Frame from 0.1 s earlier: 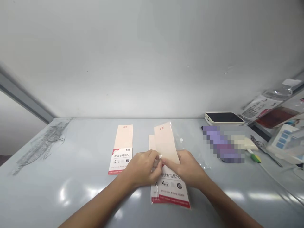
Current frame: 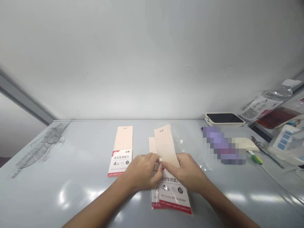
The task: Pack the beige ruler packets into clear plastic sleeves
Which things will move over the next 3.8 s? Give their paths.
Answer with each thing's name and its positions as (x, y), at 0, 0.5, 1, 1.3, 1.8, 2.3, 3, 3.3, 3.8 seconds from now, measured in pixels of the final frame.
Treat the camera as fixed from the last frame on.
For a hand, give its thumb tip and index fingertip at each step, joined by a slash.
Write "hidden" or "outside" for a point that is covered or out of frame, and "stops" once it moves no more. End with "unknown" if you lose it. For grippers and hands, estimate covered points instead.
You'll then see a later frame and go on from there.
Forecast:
beige ruler packet card: (170, 168) (170, 172) (170, 175) (168, 172) (164, 159) (161, 155) (125, 146) (124, 149) (124, 149)
beige ruler packet card: (156, 176) (156, 176) (156, 176) (156, 176) (156, 176) (156, 176) (156, 176) (162, 167) (158, 153)
clear plastic sleeve with snap: (171, 168) (171, 172) (172, 176) (170, 172) (166, 158) (165, 152) (189, 149) (191, 147) (194, 147)
clear plastic sleeve with snap: (155, 177) (155, 177) (155, 177) (155, 177) (155, 177) (155, 177) (155, 177) (163, 167) (159, 152)
left hand: (160, 166)/(157, 168) (158, 168)/(155, 174) (155, 171)/(150, 178) (156, 166)/(153, 173) (150, 152)/(149, 153) (150, 143)/(151, 152) (141, 146)/(132, 150) (154, 161)/(150, 167) (147, 154)/(144, 162)
right hand: (165, 163)/(171, 173) (166, 166)/(179, 173) (167, 167)/(172, 174) (162, 164)/(164, 174) (163, 154)/(159, 161) (166, 151)/(160, 154) (185, 141)/(191, 133) (188, 141)/(189, 130) (168, 145)/(169, 138)

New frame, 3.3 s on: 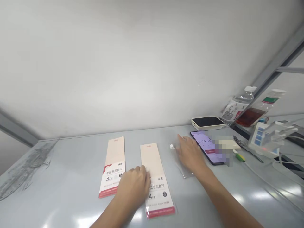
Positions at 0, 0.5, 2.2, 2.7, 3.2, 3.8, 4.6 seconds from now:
beige ruler packet card: (155, 179) (150, 164) (159, 185) (158, 186) (156, 163) (123, 160) (114, 166)
clear plastic sleeve with snap: (156, 179) (151, 163) (160, 185) (159, 186) (157, 160) (180, 155) (183, 154)
left hand: (148, 173)/(144, 180) (139, 167)/(137, 175) (147, 181)/(146, 187) (148, 179)/(147, 185) (141, 160)/(144, 160) (117, 151)/(113, 159) (149, 180)/(144, 189)
right hand: (180, 147)/(179, 137) (159, 155)/(160, 148) (155, 180)/(163, 189) unknown

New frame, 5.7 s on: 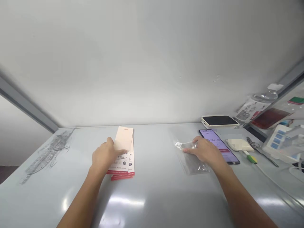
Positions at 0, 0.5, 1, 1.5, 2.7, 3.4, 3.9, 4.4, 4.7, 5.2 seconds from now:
beige ruler packet card: (121, 149) (133, 142) (145, 149) (146, 147) (158, 158) (160, 157) (164, 163) (165, 167) (164, 169) (159, 156)
clear plastic sleeve with snap: (189, 151) (187, 150) (170, 153) (170, 153) (169, 160) (164, 157) (165, 162) (166, 167) (165, 167) (160, 156)
left hand: (125, 149)/(114, 146) (137, 142)/(134, 139) (143, 148)/(141, 155) (143, 148)/(142, 146) unknown
right hand: (186, 148)/(193, 144) (182, 142)/(179, 134) (167, 155)/(162, 141) (174, 143)/(164, 138) (172, 146)/(162, 143) (163, 158)/(155, 155) (164, 157)/(159, 160) (164, 156)/(160, 164) (164, 157)/(160, 166) (183, 142)/(186, 145)

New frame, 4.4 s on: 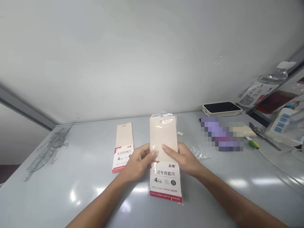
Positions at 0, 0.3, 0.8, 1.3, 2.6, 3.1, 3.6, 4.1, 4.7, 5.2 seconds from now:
beige ruler packet card: (123, 147) (123, 147) (123, 147) (122, 148) (121, 138) (153, 143) (146, 137) (137, 134) (151, 144) (153, 147)
beige ruler packet card: (164, 158) (164, 160) (158, 147) stops
clear plastic sleeve with snap: (194, 141) (194, 141) (191, 141) (191, 141) (177, 152) (174, 139) (174, 143) (172, 142) (172, 140) (171, 143)
clear plastic sleeve with snap: (165, 158) (164, 158) (158, 147) stops
left hand: (158, 152)/(160, 157) (159, 151)/(161, 157) (148, 142)/(141, 140) (127, 149)/(114, 149) (124, 139)/(113, 135) (154, 149)/(152, 143) (149, 143)/(146, 138) (141, 139)/(138, 136) (151, 144)/(152, 143) (146, 143)/(151, 154)
right hand: (163, 147)/(159, 155) (163, 148)/(159, 157) (183, 131)/(185, 135) (187, 135)/(197, 138) (172, 138)/(172, 143) (170, 144)/(172, 146) (179, 137)/(175, 137) (182, 131)/(170, 122) (182, 132)/(173, 122) (176, 134)/(166, 126)

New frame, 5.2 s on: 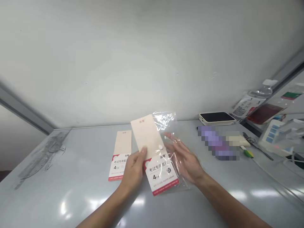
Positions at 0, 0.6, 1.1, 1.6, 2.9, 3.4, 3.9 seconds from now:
beige ruler packet card: (153, 154) (152, 163) (155, 169) (153, 172) (163, 166) (160, 165) (156, 159)
clear plastic sleeve with snap: hidden hidden hidden hidden (191, 151) (191, 151) (184, 150)
clear plastic sleeve with snap: (170, 151) (169, 156) (168, 162) (157, 170) (163, 164) (160, 164) (157, 159)
left hand: (147, 149)/(151, 161) (143, 146)/(146, 157) (146, 149)/(150, 155) (149, 151)/(141, 158) (156, 158)/(156, 166) (156, 156)/(158, 160) (132, 144)/(123, 147)
right hand: (175, 142)/(166, 133) (169, 145)/(161, 139) (166, 148)/(158, 154) (160, 156)/(153, 157) (162, 158)/(156, 160) (160, 158)/(153, 161) (173, 145)/(173, 146)

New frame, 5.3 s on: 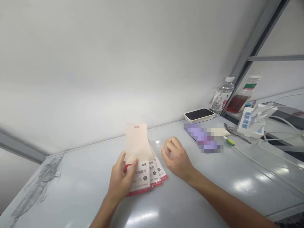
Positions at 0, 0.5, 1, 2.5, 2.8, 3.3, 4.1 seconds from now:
beige ruler packet card: (138, 159) (145, 163) (149, 170) (142, 161) (143, 162) (147, 164) (149, 163)
clear plastic sleeve with snap: (161, 146) (158, 149) (159, 148) (160, 154) (159, 156) (158, 159) (153, 160)
left hand: (137, 159)/(134, 152) (145, 166)/(143, 156) (148, 171)/(146, 157) (143, 162)/(142, 155) (144, 162)/(145, 160) (141, 162)/(148, 162) (143, 164)/(138, 177)
right hand: (165, 149)/(170, 157) (166, 152)/(166, 157) (167, 151)/(165, 156) (162, 152)/(156, 139) (162, 151)/(155, 139) (160, 150)/(152, 144) (155, 155)/(149, 158)

